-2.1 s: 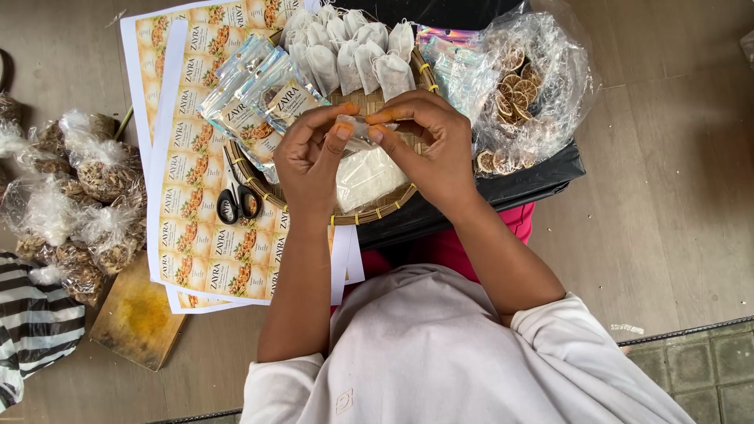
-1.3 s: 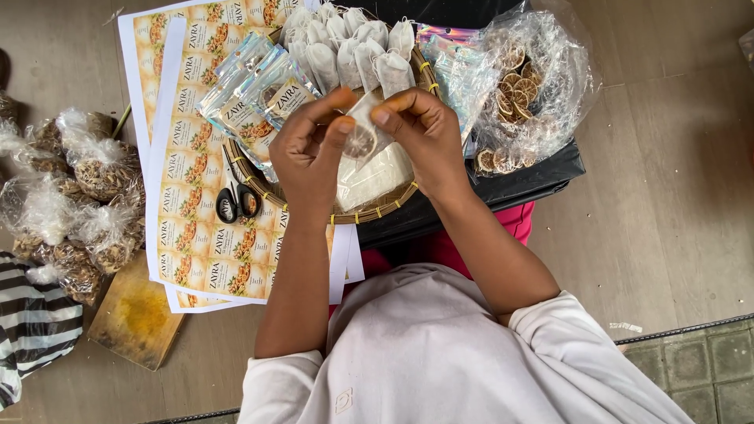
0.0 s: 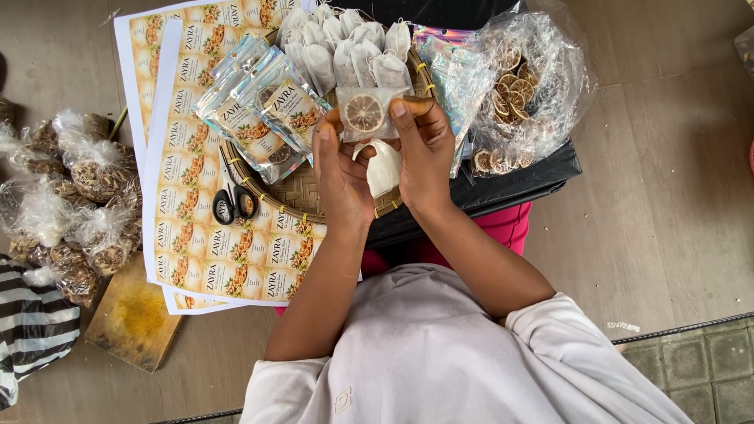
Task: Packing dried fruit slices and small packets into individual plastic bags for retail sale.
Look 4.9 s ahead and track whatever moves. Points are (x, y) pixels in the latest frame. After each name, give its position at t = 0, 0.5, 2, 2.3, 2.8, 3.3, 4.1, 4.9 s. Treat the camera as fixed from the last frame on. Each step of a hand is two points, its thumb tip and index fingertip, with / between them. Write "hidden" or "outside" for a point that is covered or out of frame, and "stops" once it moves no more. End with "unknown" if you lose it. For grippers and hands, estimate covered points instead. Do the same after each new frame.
clear sachet with tea bag and citrus slice: (370, 113) (357, 121) (361, 115) (351, 92) (351, 121) (342, 118) (364, 101) (380, 82)
left hand: (326, 126)/(340, 115) (331, 125)/(337, 132) (338, 116)/(349, 114) (365, 120)/(349, 86) (330, 120)/(337, 107) (316, 118)/(320, 127) (357, 125)/(340, 109) (306, 126)/(291, 96)
right hand: (402, 105)/(400, 113) (388, 111)/(385, 119) (380, 102)/(387, 106) (350, 132)/(350, 113) (363, 116)/(370, 115) (371, 126)/(369, 111) (379, 111)/(391, 110) (405, 84)/(407, 81)

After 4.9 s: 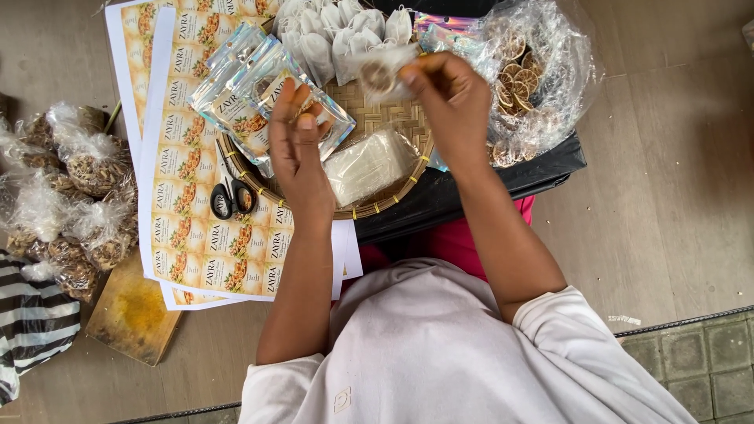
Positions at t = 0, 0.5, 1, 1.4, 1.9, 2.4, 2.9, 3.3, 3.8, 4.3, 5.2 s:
clear sachet with tea bag and citrus slice: (382, 74) (359, 100) stops
small dotted clear plastic bag: hidden hidden hidden hidden (378, 151) (414, 118) (401, 104) (345, 104) (368, 130) (365, 160) (350, 143)
left hand: (305, 121)/(290, 89) (384, 178)/(363, 136) (378, 185)/(359, 128) (376, 183)/(349, 117) (377, 184)/(355, 115) (381, 185)/(364, 119) (362, 149)/(388, 135) (337, 128)/(350, 120) (357, 140)/(357, 141) (357, 159)/(363, 154) (350, 157)/(335, 130)
right hand: (407, 76)/(409, 73) (381, 95)/(380, 78) (408, 133)/(406, 137) (397, 143)/(397, 139) (386, 152)/(393, 150) (430, 106)/(430, 111) (432, 102)/(423, 95) (359, 169)/(365, 142) (359, 138)/(371, 88) (384, 168)/(387, 161) (376, 187)/(373, 163)

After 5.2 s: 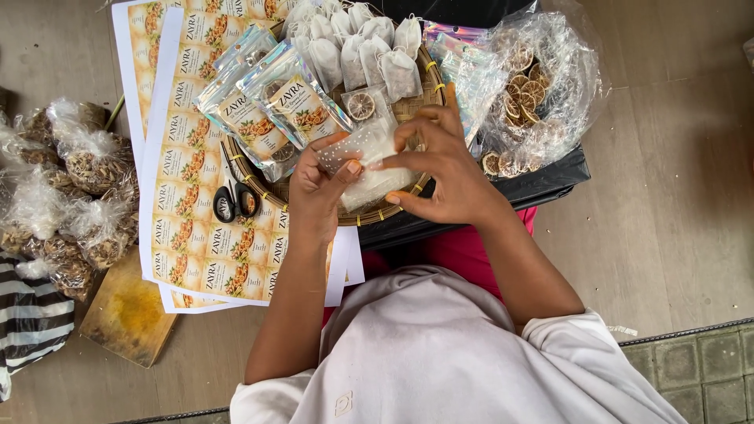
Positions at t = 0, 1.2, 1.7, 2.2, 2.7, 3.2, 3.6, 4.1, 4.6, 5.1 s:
small dotted clear plastic bag: (357, 151) (374, 150) (373, 138) (342, 125) (324, 127) (337, 121) (348, 122) (348, 130) stops
white tea bag: (401, 74) (401, 74) (401, 74) (401, 74) (397, 74) (389, 83) (400, 74) (357, 119) (347, 132) (347, 144)
left hand: (357, 165)/(342, 138) (375, 170)/(372, 141) (365, 159)/(365, 134) (350, 149)/(348, 136) (344, 142)/(334, 127) (353, 146)/(340, 121) (360, 147)/(347, 121) (359, 151)/(351, 128) (363, 154)/(340, 128) (368, 156)/(352, 127)
right hand: (383, 197)/(380, 172) (371, 165)/(378, 163) (367, 157)/(370, 154) (385, 139)/(384, 119) (405, 87)/(404, 49) (399, 90)/(399, 77) (415, 67)/(441, 50) (367, 111)/(386, 94) (368, 111)/(369, 116) (351, 154)/(353, 129)

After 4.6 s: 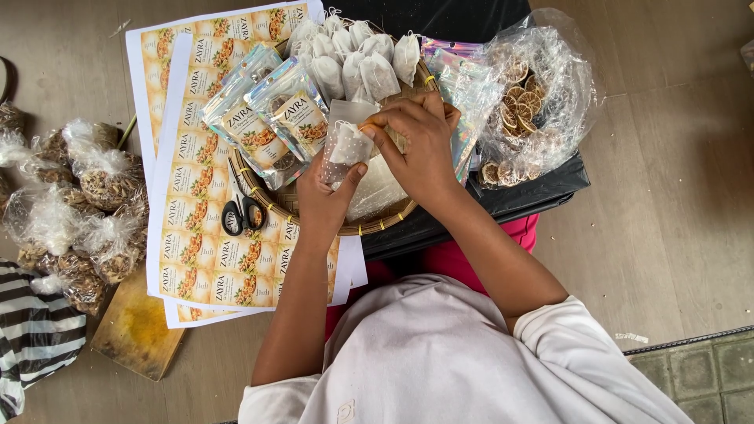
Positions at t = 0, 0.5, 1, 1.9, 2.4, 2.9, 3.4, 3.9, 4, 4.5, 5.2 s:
small dotted clear plastic bag: (348, 141) (352, 145) (352, 138) (339, 149) (341, 152) (340, 150) (344, 147) (349, 151) stops
white tea bag: (348, 145) (348, 156) (348, 159) (341, 158) (342, 160) (342, 159) (347, 158) (354, 165) (354, 167) stops
dried citrus slice: hidden hidden hidden hidden (517, 99) (524, 97) (502, 100) (372, 136) (365, 141) (364, 149) (356, 161)
left hand: (365, 165)/(342, 141) (369, 167)/(353, 139) (357, 164)/(357, 133) (346, 157)/(347, 142) (348, 160)/(354, 142) (347, 161)/(350, 143) (349, 163)/(352, 140) (352, 166)/(358, 144) (352, 167)/(357, 154) (345, 162)/(358, 147) (336, 158)/(355, 143)
right hand: (368, 125)/(369, 129) (352, 166)/(354, 141) (359, 147)/(360, 148) (551, 94)/(524, 81) (524, 103)/(519, 90) (540, 88)/(539, 72) (517, 94)/(519, 77) (388, 130)/(384, 119) (379, 135)/(374, 126) (375, 139)/(369, 133) (369, 147)/(359, 145)

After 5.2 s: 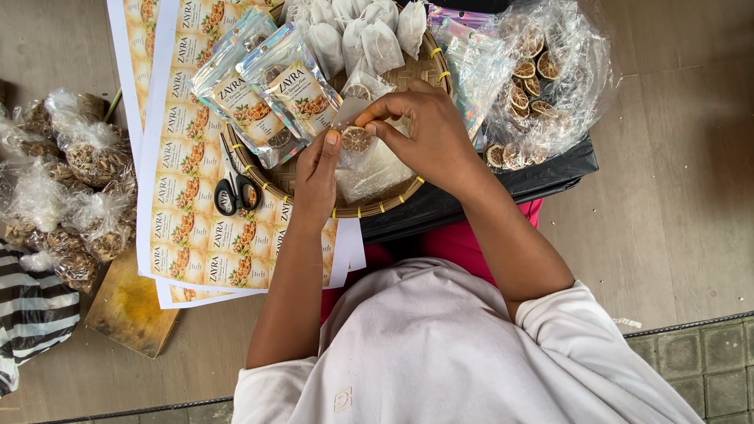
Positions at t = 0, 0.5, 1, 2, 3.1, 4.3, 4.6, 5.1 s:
small dotted clear plastic bag: (352, 132) (348, 131) (359, 115) (379, 162) (360, 156) (368, 133) (363, 132) (360, 134)
white tea bag: (353, 151) hidden hidden (380, 174) (363, 178) hidden hidden hidden
dried citrus slice: (356, 138) (350, 148) (359, 156) (376, 174) (359, 175) (369, 155) (362, 152) (362, 150)
left hand: (335, 134)/(355, 119) (337, 138)/(349, 103) (369, 141)/(360, 99) (366, 150)/(385, 157) (350, 152)/(370, 136) (363, 143)/(371, 114) (345, 134)/(359, 113) (342, 138)/(354, 116)
right hand: (370, 124)/(360, 121) (354, 135)/(353, 132) (373, 122)/(373, 128) (369, 127)/(373, 128) (467, 82)/(470, 91) (365, 152)/(372, 132) (362, 157)/(365, 123) (371, 147)/(384, 107)

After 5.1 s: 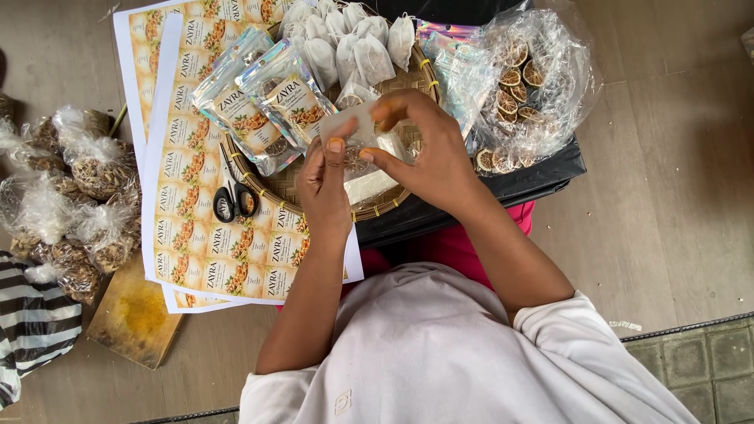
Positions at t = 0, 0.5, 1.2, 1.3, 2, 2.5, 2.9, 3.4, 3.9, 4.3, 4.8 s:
small dotted clear plastic bag: (352, 140) (357, 133) (364, 151) (365, 156) (365, 160) (367, 168) (365, 156) (363, 139) (356, 128) stops
white tea bag: hidden hidden (366, 166) (367, 169) (366, 171) (368, 176) (367, 163) (367, 145) (360, 131) stops
dried citrus slice: (355, 155) (361, 146) (363, 155) (362, 158) (365, 164) (364, 172) (364, 154) (357, 139) stops
left hand: (336, 144)/(347, 124) (344, 140)/(338, 131) (337, 140)/(339, 125) (337, 143)/(339, 127) (335, 145)/(347, 136) (332, 149)/(351, 155) (319, 150)/(355, 147) (354, 141)/(358, 125) (348, 136)/(356, 126) (335, 142)/(346, 124) (336, 137)/(352, 126)
right hand: (363, 152)/(374, 114) (373, 137)/(380, 106) (384, 140)/(387, 118) (386, 143)/(385, 122) (390, 139)/(386, 135) (393, 138)/(386, 149) (390, 128)/(389, 133) (380, 116)/(383, 122) (366, 134)/(372, 104) (382, 121)/(384, 126) (384, 119)/(386, 123)

